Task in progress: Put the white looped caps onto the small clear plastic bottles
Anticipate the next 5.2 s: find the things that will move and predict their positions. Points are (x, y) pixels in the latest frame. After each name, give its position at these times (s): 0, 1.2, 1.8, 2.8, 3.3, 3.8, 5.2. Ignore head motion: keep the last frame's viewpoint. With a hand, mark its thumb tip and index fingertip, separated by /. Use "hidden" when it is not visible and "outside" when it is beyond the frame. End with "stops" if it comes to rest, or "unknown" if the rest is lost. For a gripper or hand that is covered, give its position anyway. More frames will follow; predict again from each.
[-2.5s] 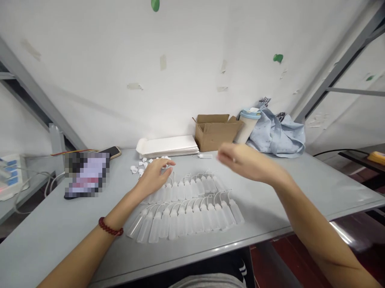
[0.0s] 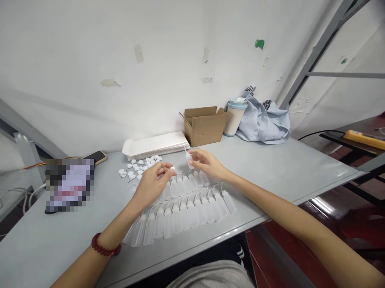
small clear plastic bottle: (190, 162) (188, 178) (191, 176) (191, 174) (191, 177) (190, 175) (192, 171)
white looped cap: (173, 170) (177, 174) (182, 174) (180, 174) (183, 177) stops
left hand: (176, 168)/(175, 167) (181, 172)/(178, 183) (182, 174)/(184, 180) (183, 175)/(182, 185) (184, 178)/(186, 185) (183, 180)/(183, 185) (185, 181)/(184, 183)
right hand: (191, 162)/(187, 155) (188, 173)/(191, 169) (188, 169)/(192, 167) (186, 179)/(184, 175) (187, 178)/(186, 181) (188, 175)/(185, 179) (188, 172)/(189, 175)

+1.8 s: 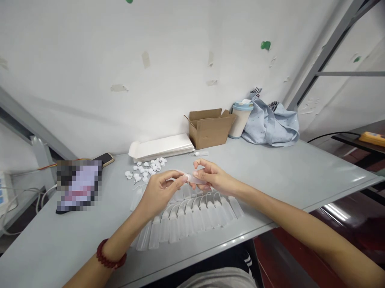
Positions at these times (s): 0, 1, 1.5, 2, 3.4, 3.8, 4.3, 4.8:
small clear plastic bottle: (197, 180) (197, 178) (198, 180) (196, 179) (198, 174) (203, 163) (201, 165) (206, 155)
white looped cap: (187, 178) (186, 178) (189, 181) (188, 180) (190, 180) (193, 166) (193, 169) (199, 155)
left hand: (188, 177)/(189, 184) (188, 179)/(187, 189) (189, 182)/(191, 188) (188, 184)/(188, 189) (190, 185)/(190, 187) (184, 176)/(185, 173) (186, 174)/(188, 178) (156, 173)/(157, 172)
right hand: (193, 172)/(198, 171) (191, 183)/(189, 178) (192, 182)/(191, 185) (193, 178)/(190, 182) (193, 176)/(194, 179) (199, 162)/(199, 164) (200, 159)/(200, 163) (203, 157)/(201, 153)

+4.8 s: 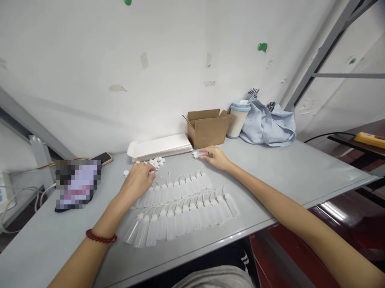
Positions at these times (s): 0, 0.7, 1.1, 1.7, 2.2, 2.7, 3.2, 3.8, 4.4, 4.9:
small clear plastic bottle: (206, 181) (206, 181) (207, 180) (208, 173) (196, 182) (196, 187) (199, 186) (196, 182) (191, 177) (190, 179)
white looped cap: hidden hidden (152, 174) (163, 169) (181, 171) (187, 178) (187, 180) (185, 179) (179, 177) (180, 179)
left hand: (154, 172)/(155, 172) (148, 173)/(149, 175) (151, 174)/(151, 179) (164, 170)/(163, 169) (184, 173)/(181, 173) (188, 178)/(188, 179) (187, 179)/(189, 179) (186, 180)/(188, 179) (186, 178)/(183, 174) (186, 181)/(182, 171)
right hand: (201, 157)/(199, 153) (208, 172)/(213, 175) (207, 177)/(217, 176) (207, 172)/(216, 174) (194, 183)/(193, 181) (193, 184)/(189, 186) (194, 180)/(192, 189) (191, 171)/(189, 172) (188, 184)/(189, 175) (190, 175)/(193, 184)

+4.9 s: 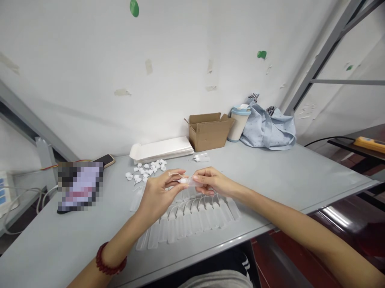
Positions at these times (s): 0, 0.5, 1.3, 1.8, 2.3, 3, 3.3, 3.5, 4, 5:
small clear plastic bottle: (192, 182) (190, 181) (191, 181) (193, 183) (193, 180) (192, 179) (201, 161) stops
white looped cap: (182, 181) (182, 181) (182, 182) (186, 184) (186, 181) (186, 181) (194, 162) stops
left hand: (188, 183)/(184, 173) (185, 177)/(179, 195) (188, 178)/(187, 195) (189, 187)/(182, 196) (189, 181)/(188, 196) (188, 184)/(181, 192) (157, 167)/(159, 165) (154, 167)/(158, 165) (161, 171)/(168, 170) (173, 173)/(176, 172)
right hand: (192, 177)/(195, 186) (192, 186)/(191, 180) (193, 185)/(191, 181) (191, 175)/(201, 186) (195, 183)/(189, 179) (194, 170)/(201, 182) (201, 160)/(198, 163) (203, 161)/(200, 159) (204, 164)/(202, 161) (203, 181)/(209, 186)

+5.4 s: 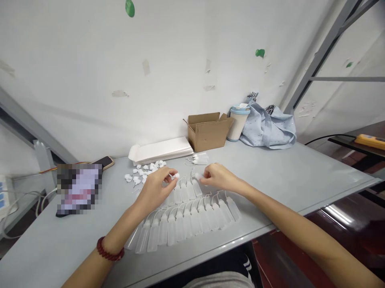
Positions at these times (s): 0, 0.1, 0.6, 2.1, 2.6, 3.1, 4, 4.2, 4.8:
small clear plastic bottle: (200, 178) (199, 174) (190, 174) (193, 180) (192, 181) (192, 176) (193, 180) (192, 177) (193, 182)
white looped cap: (176, 175) (179, 176) (179, 173) (183, 180) (184, 181) (184, 176) (186, 183) (184, 179) (186, 183)
left hand: (177, 178)/(178, 177) (179, 178)/(180, 177) (181, 173)/(181, 175) (184, 178)/(185, 180) (187, 183)/(187, 181) (184, 179)/(181, 185) (187, 187)/(190, 184) (186, 184)/(188, 180) (187, 180)/(182, 198)
right hand: (204, 180)/(211, 183) (200, 177)/(206, 180) (193, 177)/(193, 174) (191, 174)/(192, 174) (190, 176)/(195, 185) (193, 171)/(199, 182) (193, 175)/(200, 186) (193, 176)/(192, 182) (193, 186)/(189, 182)

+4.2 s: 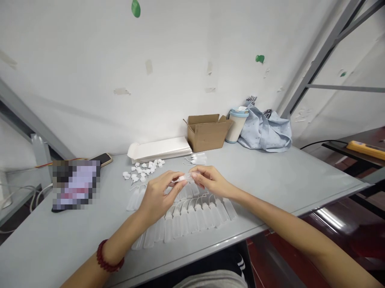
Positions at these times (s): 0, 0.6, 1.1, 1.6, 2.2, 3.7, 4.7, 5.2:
small clear plastic bottle: (190, 176) (192, 180) (192, 183) (193, 179) (193, 179) (198, 167) (206, 164) (204, 164)
white looped cap: (182, 178) (185, 182) (186, 185) (186, 182) (185, 184) (191, 169) (200, 164) (199, 164)
left hand: (184, 182)/(186, 179) (186, 178)/(180, 196) (188, 190)/(182, 195) (188, 184)/(186, 192) (187, 187)/(185, 194) (172, 178)/(170, 175) (161, 172)/(166, 171) (162, 172)/(167, 173)
right hand: (192, 174)/(191, 181) (191, 184)/(188, 181) (189, 178)/(203, 186) (190, 180)/(188, 182) (190, 179)/(188, 181) (195, 168)/(196, 169) (206, 165)/(202, 164) (201, 163)/(200, 165)

